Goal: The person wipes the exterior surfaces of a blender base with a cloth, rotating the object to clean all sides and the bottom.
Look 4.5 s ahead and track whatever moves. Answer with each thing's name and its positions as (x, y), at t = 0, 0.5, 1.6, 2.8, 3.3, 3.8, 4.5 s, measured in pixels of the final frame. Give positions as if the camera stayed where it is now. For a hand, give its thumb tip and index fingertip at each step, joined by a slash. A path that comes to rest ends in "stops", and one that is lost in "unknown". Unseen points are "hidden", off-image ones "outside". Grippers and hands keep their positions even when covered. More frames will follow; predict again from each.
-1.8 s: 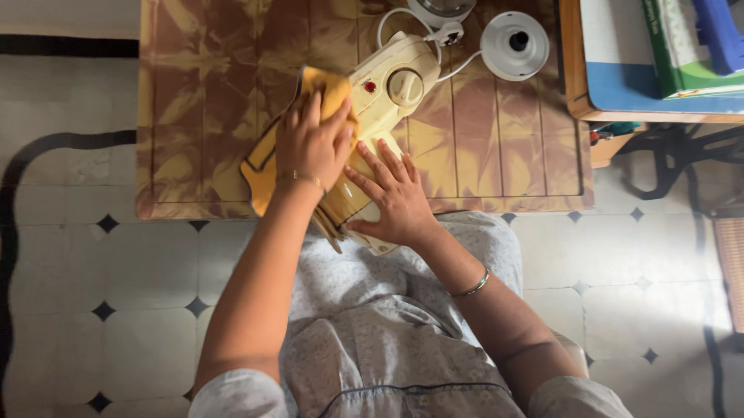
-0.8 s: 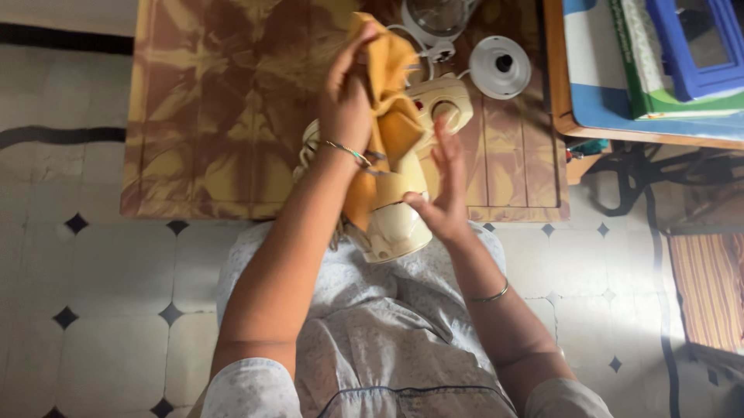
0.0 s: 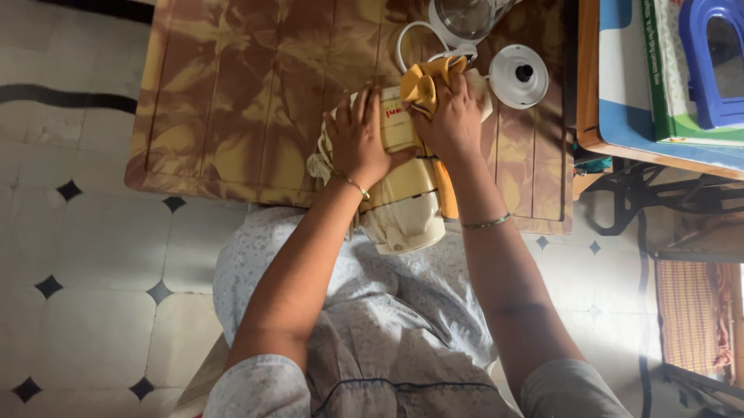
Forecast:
cream blender base: (398, 157) (402, 157) (404, 167) (414, 153) (368, 126) (365, 122) (363, 121)
yellow-orange cloth: (432, 99) (442, 111) (415, 128) (452, 177) (406, 209) (478, 134) (493, 139)
left hand: (414, 154)/(374, 90) (385, 103)/(374, 98) (379, 153)/(344, 102) (429, 127)/(406, 75) (449, 130)/(426, 95) (446, 109)/(424, 92) (449, 99)/(424, 85)
right hand: (409, 108)/(435, 69) (441, 128)/(435, 96) (413, 150)/(397, 117) (440, 172)/(447, 151) (407, 214)/(403, 184) (446, 133)/(464, 120) (476, 138)/(486, 132)

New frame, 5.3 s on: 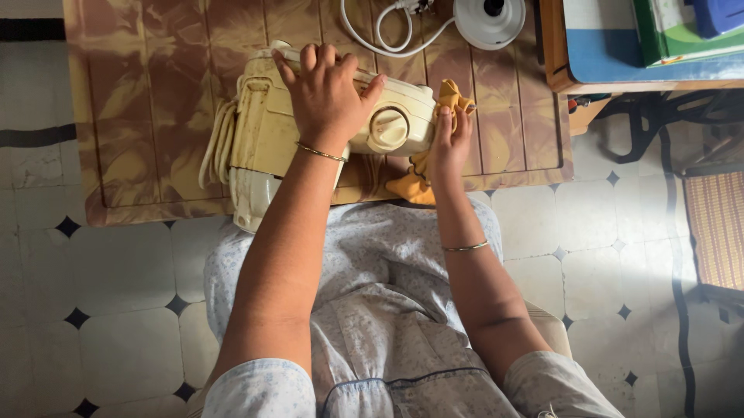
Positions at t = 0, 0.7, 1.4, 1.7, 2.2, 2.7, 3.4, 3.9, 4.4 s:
yellow-orange cloth: (437, 145) (422, 146) (423, 153) (424, 154) (419, 98) (423, 99) (443, 128) (444, 129) (438, 108)
left hand: (383, 79)/(351, 72) (376, 149)/(381, 83) (370, 139)/(381, 89) (359, 132)/(382, 88) (369, 156)/(376, 81) (374, 157)/(353, 48) (373, 151)/(362, 65) (376, 152)/(363, 67) (374, 146)/(365, 67)
right hand: (446, 106)/(444, 105) (401, 170)/(401, 146) (393, 173)/(386, 162) (400, 178)/(394, 163) (401, 121)/(400, 95) (383, 131)/(373, 115) (437, 102)/(438, 93) (440, 79)/(434, 77) (415, 114)/(423, 97)

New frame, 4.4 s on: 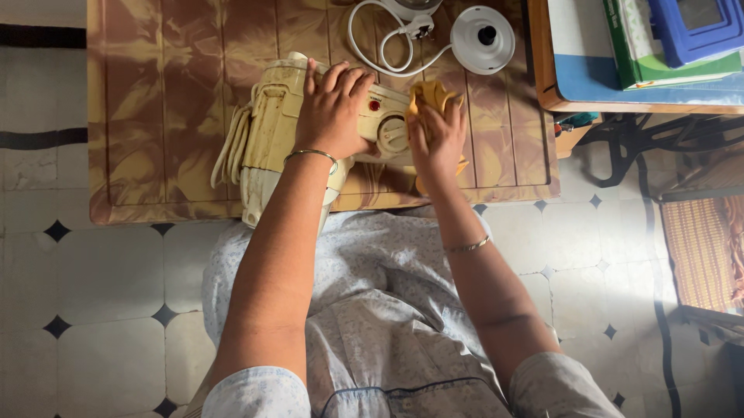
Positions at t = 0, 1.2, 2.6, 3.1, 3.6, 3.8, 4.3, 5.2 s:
cream blender base: (298, 128) (297, 128) (327, 117) (358, 104) (349, 101) (351, 96) (353, 98) (361, 96)
yellow-orange cloth: (436, 116) (433, 169) (415, 190) (417, 158) (419, 133) (431, 127) (425, 125) (397, 156)
left hand: (375, 150)/(370, 75) (391, 134)/(381, 86) (370, 157)/(359, 84) (381, 120)/(385, 92) (355, 116)/(372, 97) (353, 116)/(370, 99) (355, 115)/(372, 98) (386, 135)/(376, 92)
right hand: (415, 121)/(422, 106) (424, 122)/(423, 128) (439, 146)/(432, 146) (444, 131)/(442, 118) (400, 144)/(399, 115) (412, 126)/(413, 108) (413, 131)/(421, 114) (388, 161)/(397, 138)

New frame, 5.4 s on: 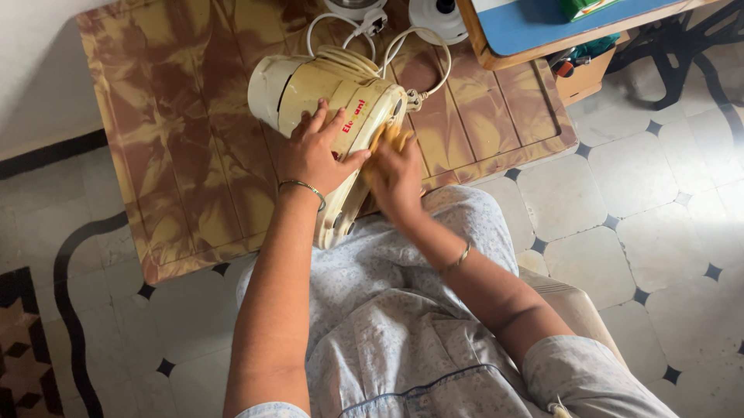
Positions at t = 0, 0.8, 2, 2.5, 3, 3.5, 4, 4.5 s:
cream blender base: (330, 120) (331, 115) (325, 114) (324, 111) stops
yellow-orange cloth: (384, 153) (407, 143) (393, 155) (399, 144) (376, 161) (359, 200) (364, 204) (386, 177)
left hand: (367, 154)/(344, 108) (358, 161)/(340, 110) (351, 158)/(331, 108) (348, 154)/(333, 103) (352, 148)/(333, 99) stops
right hand: (376, 169)/(378, 145) (414, 100)/(402, 95) (405, 119)/(403, 108) (402, 126)/(399, 103) (379, 140)/(385, 120) (367, 185)/(363, 168) (372, 180)/(371, 161) (408, 124)/(401, 126)

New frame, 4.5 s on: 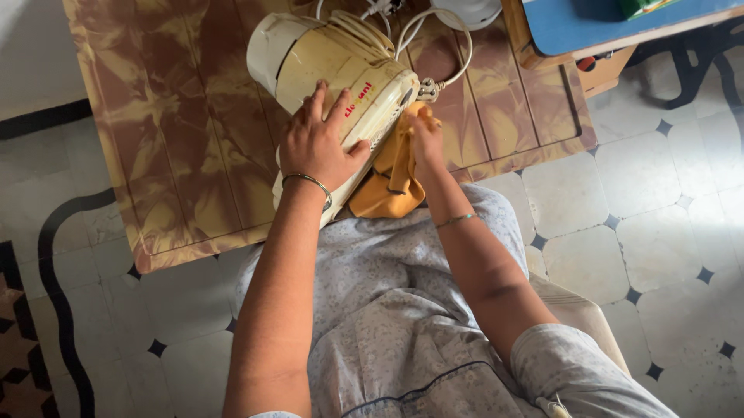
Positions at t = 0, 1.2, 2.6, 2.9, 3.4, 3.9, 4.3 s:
yellow-orange cloth: (393, 168) (375, 176) (387, 163) (371, 181) (380, 194) (382, 190) (409, 134)
left hand: (362, 142)/(344, 89) (364, 139)/(345, 94) (355, 126)/(346, 92) (342, 122)/(342, 94) stops
right hand: (419, 114)/(411, 116) (387, 147)/(389, 122) (389, 147)/(393, 113) (359, 194)/(352, 171) (354, 199)/(343, 183) (359, 187)/(352, 181) (402, 134)/(397, 114)

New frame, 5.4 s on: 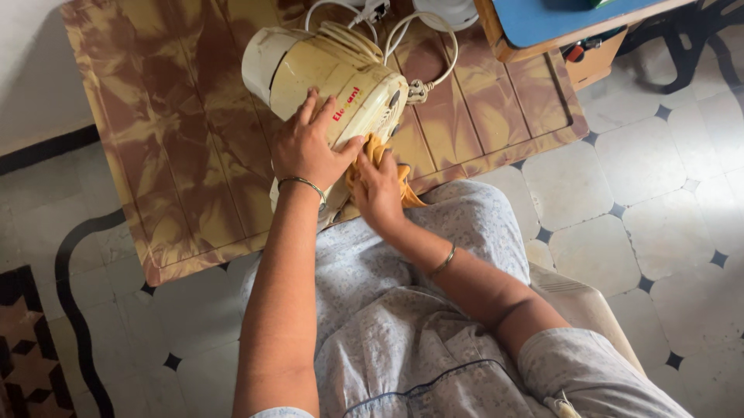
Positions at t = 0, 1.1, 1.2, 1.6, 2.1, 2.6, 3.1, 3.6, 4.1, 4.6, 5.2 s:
yellow-orange cloth: (378, 168) (383, 158) (387, 159) (400, 147) (409, 128) (413, 96) (398, 152) (386, 163) (358, 201) (369, 187) (370, 193)
right hand: (362, 179)/(358, 151) (391, 136)/(395, 114) (397, 132)/(401, 106) (409, 115)/(415, 82) (419, 95)/(412, 73) (411, 101)/(390, 84) (413, 109)/(401, 95) (399, 127)/(404, 107) (365, 169)/(372, 151) (381, 145)/(374, 136) (382, 153)/(375, 145)

